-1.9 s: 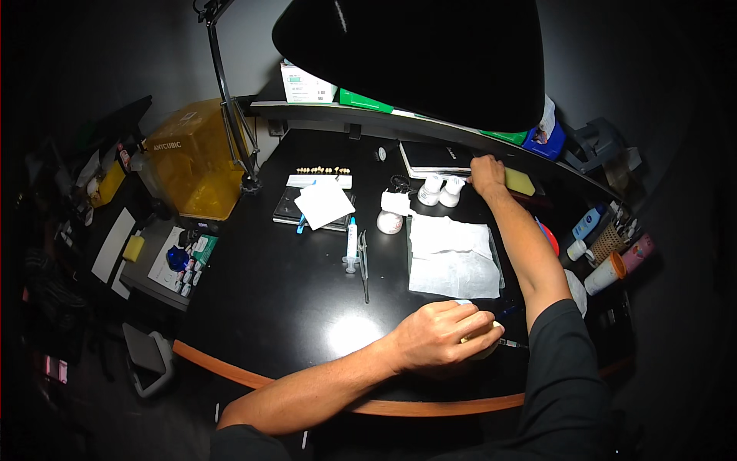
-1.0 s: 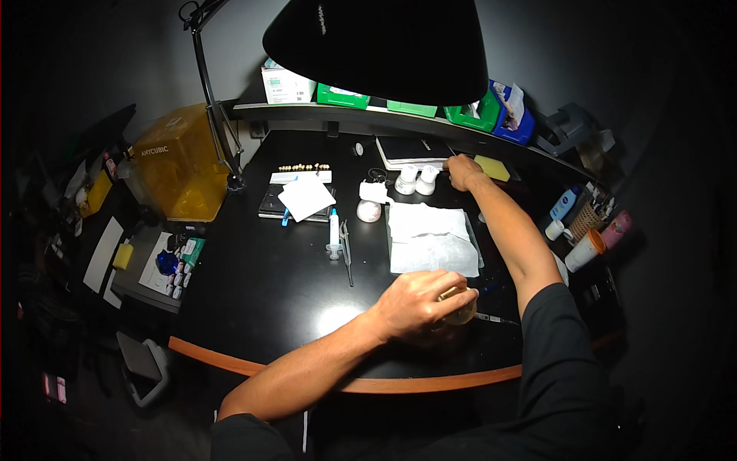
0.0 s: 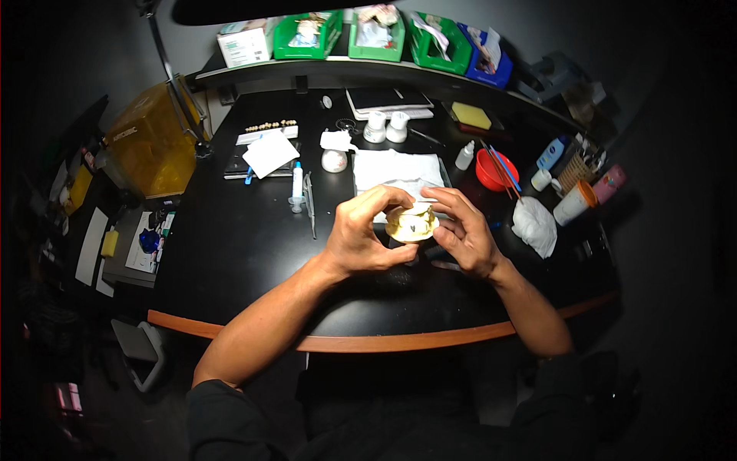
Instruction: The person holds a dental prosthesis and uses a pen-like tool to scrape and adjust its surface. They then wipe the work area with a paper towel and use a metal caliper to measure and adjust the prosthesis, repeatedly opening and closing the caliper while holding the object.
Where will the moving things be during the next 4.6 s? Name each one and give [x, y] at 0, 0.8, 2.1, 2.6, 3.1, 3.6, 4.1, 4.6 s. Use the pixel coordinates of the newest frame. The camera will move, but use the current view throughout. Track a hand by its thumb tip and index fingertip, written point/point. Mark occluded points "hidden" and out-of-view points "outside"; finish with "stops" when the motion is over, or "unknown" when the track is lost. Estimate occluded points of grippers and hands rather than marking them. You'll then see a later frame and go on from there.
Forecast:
yellowish dental model with prosthesis: [411, 224] [404, 222] [404, 243] [405, 243] [400, 232] [358, 177] [340, 163] [363, 184]
metal caliper: hidden hidden hidden hidden hidden [533, 191] [403, 302] [407, 303]
left hand: [410, 239]/[409, 201] [396, 239]/[402, 204] [397, 259]/[402, 228] [395, 258]/[402, 227] [393, 247]/[396, 213] [368, 187]/[355, 160] [357, 173]/[340, 151] [373, 196]/[364, 169]
right hand: [435, 224]/[426, 195] [461, 203]/[457, 190] [586, 167]/[587, 157] [594, 165]/[596, 154] [606, 126]/[614, 126] [569, 168]/[565, 162] [423, 285]/[428, 278] [387, 246]/[400, 218]

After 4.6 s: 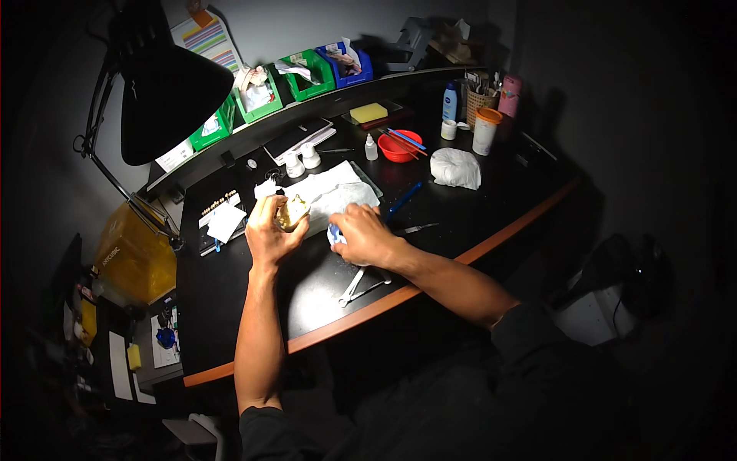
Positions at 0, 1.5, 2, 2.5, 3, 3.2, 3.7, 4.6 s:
yellowish dental model with prosthesis: [291, 212] [296, 289] [309, 284] [306, 291] stops
blue dental impression: [336, 235] hidden hidden [535, 247] [542, 249] [539, 250] [563, 278] [532, 238]
dark desk drawer: hidden hidden hidden hidden [527, 256] [522, 255] [541, 249] [541, 249]
left hand: [303, 217]/[287, 201] [295, 295]/[275, 283] [310, 289]/[293, 276] [313, 297]/[292, 281] [320, 293]/[299, 280] [316, 296]/[295, 284] [309, 302]/[290, 286] [307, 302]/[290, 287]
right hand: [335, 249]/[335, 223] [509, 249]/[519, 253] [541, 238]/[537, 239] [530, 226]/[533, 235] [540, 226]/[535, 230] [536, 229]/[533, 232] [560, 264]/[559, 264] [524, 247]/[532, 232]

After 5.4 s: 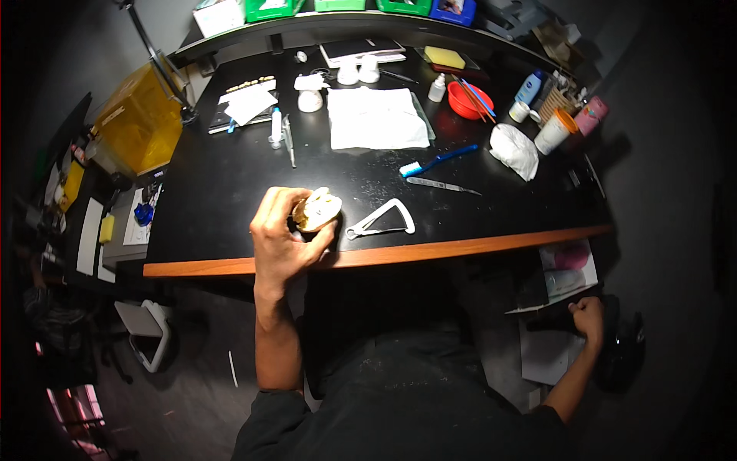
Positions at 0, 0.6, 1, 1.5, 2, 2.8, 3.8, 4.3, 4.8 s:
yellowish dental model with prosthesis: [317, 211] [307, 208] [291, 200] [233, 149] stops
metal caliper: [385, 219] [385, 219] [385, 219] [385, 219] [385, 219] [391, 214] [251, 189] [259, 185] [261, 184]
blue toothbrush: [439, 159] [439, 159] [439, 159] [439, 159] [436, 162] [527, 188] [555, 206] stops
metal scalpel: [442, 186] [442, 186] [442, 186] [442, 186] [442, 186] [513, 194] [560, 198] stops
white paper towel: [375, 119] [375, 119] [375, 119] [375, 119] [375, 119] [375, 119] [375, 119] [377, 114] [422, 79]
dark desk drawer: [555, 279] [552, 259] [538, 256] hidden hidden hidden hidden hidden hidden
left hand: [328, 220]/[311, 196] [321, 219]/[305, 190] [301, 213]/[287, 181] [241, 157]/[231, 135] [248, 163]/[236, 133] [369, 228]/[355, 219] [260, 207]/[253, 221] [265, 205]/[259, 217] [266, 204]/[260, 217]
right hand: [572, 307]/[576, 312] [544, 282]/[551, 275] [536, 275]/[545, 263] [490, 206]/[483, 197] [447, 164]/[447, 158] [525, 199]/[526, 197] [411, 135]/[412, 117] [353, 121]/[354, 114] [448, 66]/[447, 63]

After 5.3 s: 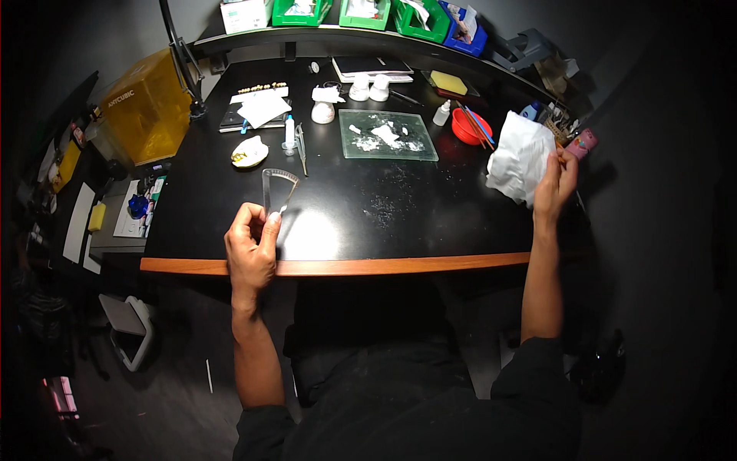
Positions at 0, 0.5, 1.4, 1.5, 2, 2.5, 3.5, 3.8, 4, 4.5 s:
metal caliper: [276, 194] [276, 196] [276, 197] [276, 197] [280, 196] [276, 196] [129, 355] [123, 365] [125, 373] [152, 323]
white paper towel: [519, 159] [481, 236] [458, 170] [460, 174] [449, 196] [424, 185] [170, 238] [122, 279] [140, 238] [543, 203]
left hand: [276, 212]/[267, 226] [275, 214]/[266, 227] [273, 217]/[264, 229] [272, 217]/[263, 229] [274, 218]/[268, 230] [272, 219]/[264, 231] [148, 380]/[152, 385] [137, 390]/[149, 402] [138, 392]/[151, 401] [160, 345]/[168, 352]
right hand: [553, 153]/[551, 149] [471, 235]/[482, 214] [440, 161]/[444, 144] [441, 168]/[449, 148] [420, 192]/[432, 168] [391, 191]/[396, 158] [170, 281]/[142, 249] [113, 296]/[107, 287] [138, 215]/[132, 225] [567, 193]/[555, 184]

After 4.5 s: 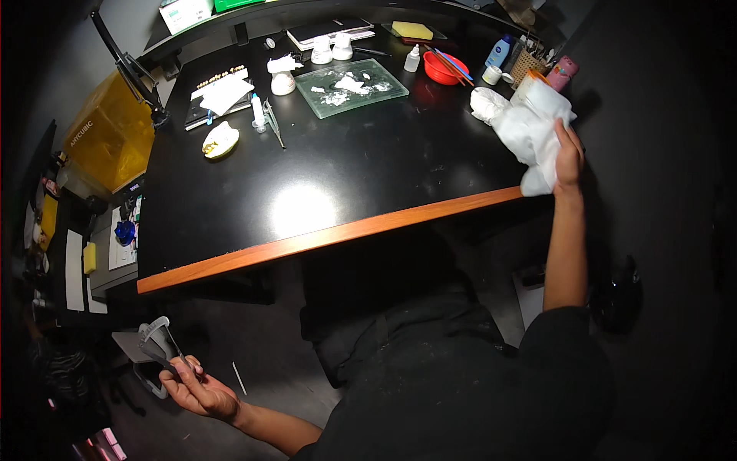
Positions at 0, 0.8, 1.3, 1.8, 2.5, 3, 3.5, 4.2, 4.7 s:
metal caliper: [161, 343] [162, 378] [155, 395] [179, 330] [185, 331] [187, 344] stops
white paper towel: [534, 133] [252, 244] [124, 229] [417, 98] [391, 59] [347, 76] [334, 72] [343, 85] [346, 93]
left hand: [175, 364]/[184, 369] [181, 394]/[189, 400] [171, 412]/[184, 417] [191, 350]/[198, 362] [196, 351]/[203, 356] [200, 362]/[207, 367] stops
right hand: [558, 119]/[542, 111] [232, 280]/[214, 262] [115, 208]/[111, 222] [446, 70]/[416, 63] [414, 28]/[384, 24] [375, 37]/[343, 37] [364, 34]/[337, 35] [375, 58]/[369, 51] [380, 60]/[379, 42]

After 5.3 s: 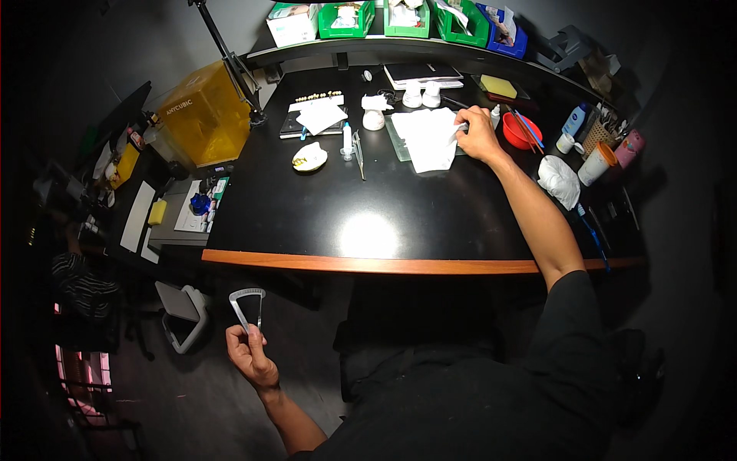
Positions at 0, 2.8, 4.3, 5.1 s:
metal caliper: [249, 309] [438, 212] stops
white paper towel: [430, 138] [446, 137] stops
left hand: [250, 326]/[255, 334] outside [410, 148]/[376, 127] [418, 152]/[394, 129]

